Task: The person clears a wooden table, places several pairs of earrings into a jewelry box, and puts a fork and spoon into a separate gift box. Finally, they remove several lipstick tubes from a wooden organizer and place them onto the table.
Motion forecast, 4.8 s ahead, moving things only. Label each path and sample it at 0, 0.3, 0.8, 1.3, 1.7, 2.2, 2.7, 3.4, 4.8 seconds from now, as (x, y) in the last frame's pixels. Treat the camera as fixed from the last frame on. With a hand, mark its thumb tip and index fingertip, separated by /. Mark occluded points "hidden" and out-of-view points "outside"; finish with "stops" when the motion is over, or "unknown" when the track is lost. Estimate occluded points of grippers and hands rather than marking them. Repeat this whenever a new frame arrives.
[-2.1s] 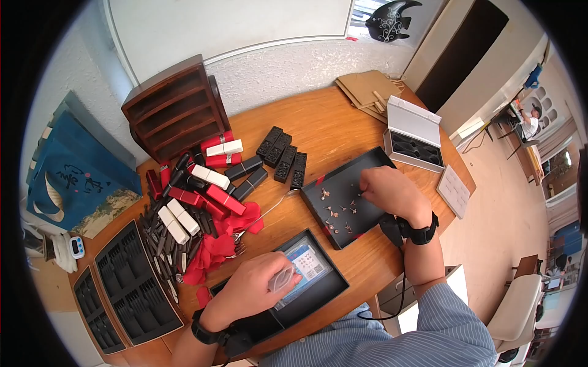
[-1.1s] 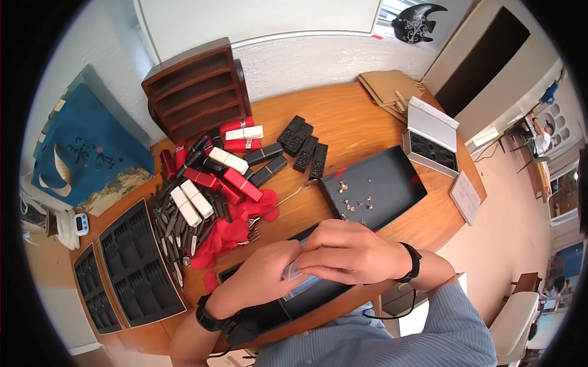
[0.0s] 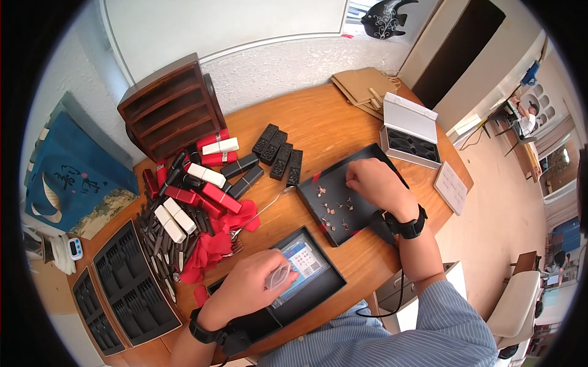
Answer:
small clear zip bag with white label: (277, 276) (276, 276) (276, 279) (277, 274) (275, 272) (280, 236) (277, 225) (279, 241) (269, 237)
tiny earring back: (347, 183) (341, 177) (281, 271) hidden hidden hidden hidden hidden hidden
left hand: (297, 279)/(283, 271) (296, 278)/(282, 271) (295, 280)/(284, 268) (298, 281)/(281, 268) (300, 293)/(285, 257) (277, 255)/(281, 231) (254, 238)/(272, 225) (277, 257)/(276, 246) (276, 257)/(276, 242)
right hand: (351, 182)/(354, 182) (346, 179)/(348, 178) (291, 278)/(284, 269) (294, 285)/(289, 269) (292, 290)/(295, 275) (295, 227)/(294, 212) (295, 224)/(289, 204) (293, 235)/(290, 230) (292, 259)/(295, 249)

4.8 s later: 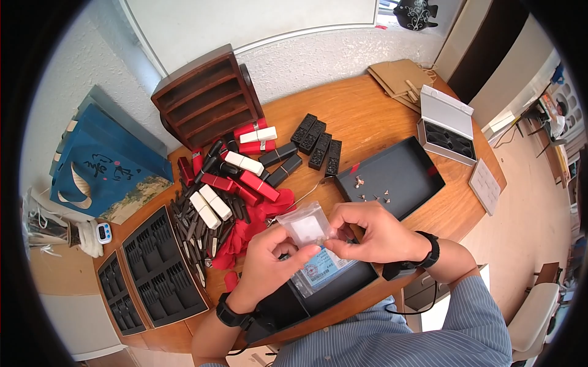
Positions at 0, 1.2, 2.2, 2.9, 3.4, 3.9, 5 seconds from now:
small clear zip bag with white label: (306, 226) (315, 243) (313, 239) (312, 241) (314, 245) stops
left hand: (312, 246)/(312, 232) (305, 241)/(304, 235) (296, 234)/(295, 228) (298, 237)/(296, 232) (304, 242)/(300, 234) (307, 246)/(305, 239) (309, 251)/(305, 245)
right hand: (328, 250)/(331, 239) (326, 238)/(323, 231) (330, 230)/(327, 225) (329, 235)/(328, 230) (327, 241)/(324, 233) (327, 245)/(325, 239) (324, 250)/(322, 241)

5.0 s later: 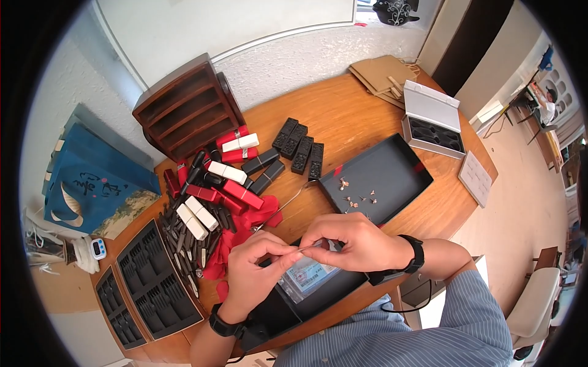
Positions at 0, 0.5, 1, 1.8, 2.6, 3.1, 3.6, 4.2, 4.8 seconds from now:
left hand: (295, 257)/(290, 252) (293, 253)/(289, 248) (290, 248)/(284, 246) (288, 251)/(288, 253) (288, 250)/(287, 256) (293, 257)/(287, 244) (297, 257)/(292, 251) (289, 252)/(285, 249) (286, 244)/(282, 238)
right hand: (309, 256)/(306, 247) (311, 250)/(309, 241) (312, 240)/(312, 233) (315, 235)/(314, 230) (311, 251)/(319, 232) (314, 259)/(311, 247) (308, 260)/(307, 248) (310, 238)/(309, 235) (312, 232)/(307, 224)

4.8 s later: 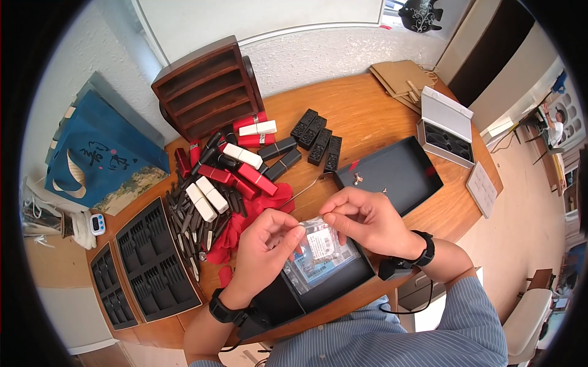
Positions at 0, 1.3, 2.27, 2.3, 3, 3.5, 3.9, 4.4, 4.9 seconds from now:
small clear zip bag with white label: (320, 241) (318, 240) (315, 228) (315, 227) (316, 221) (326, 214) (342, 259) (341, 262) (341, 253)
left hand: (299, 232)/(296, 226) (301, 231)/(297, 221) (301, 231)/(296, 214) (303, 232)/(297, 213) (296, 225)/(297, 220) (280, 213)/(297, 221) stops

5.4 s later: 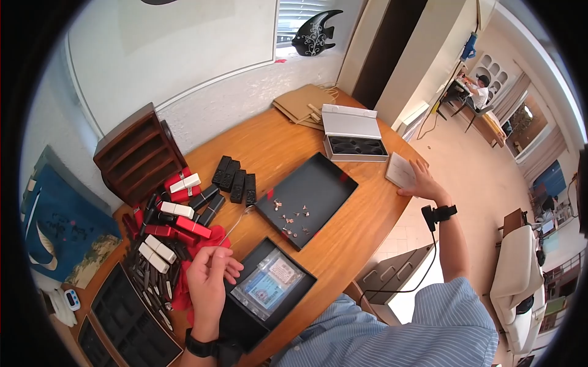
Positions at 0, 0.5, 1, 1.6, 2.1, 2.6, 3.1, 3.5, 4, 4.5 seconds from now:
grey slotted jewelry insert pad: (401, 172) (401, 172) (335, 225) (261, 294) (264, 290) (265, 289) (265, 286) (265, 284) stops
left hand: (218, 248)/(229, 253) (218, 248)/(230, 252) (207, 245)/(220, 247) (192, 244)/(211, 246) stops
right hand: (398, 196)/(410, 159) (403, 189)/(409, 158) (359, 257)/(323, 196) (295, 313)/(238, 279) (295, 316)/(242, 278) (293, 316)/(247, 277) unknown

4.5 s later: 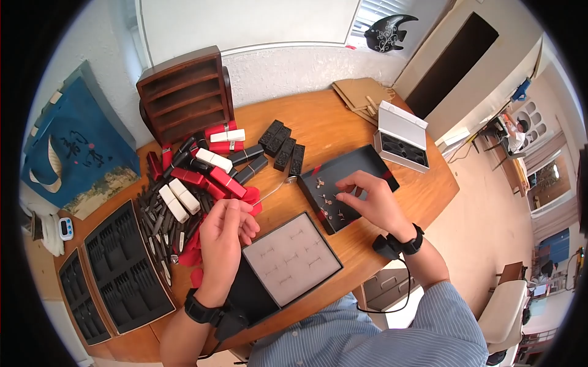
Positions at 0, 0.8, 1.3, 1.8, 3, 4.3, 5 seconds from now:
small gold earring: hidden (326, 185) (321, 185) (299, 221) (302, 225) (292, 233) (297, 229)
left hand: (231, 200)/(248, 210) (236, 202)/(250, 211) (235, 200)/(251, 210) (242, 206)/(256, 214) (319, 309)/(326, 273) (314, 306)/(324, 275) (283, 257)/(281, 239)
right hand: (340, 198)/(339, 185) (329, 187)/(330, 181) (329, 189)/(326, 182) (302, 226)/(305, 218) (308, 222)/(303, 221) (300, 235)/(301, 228) (330, 181)/(330, 173)

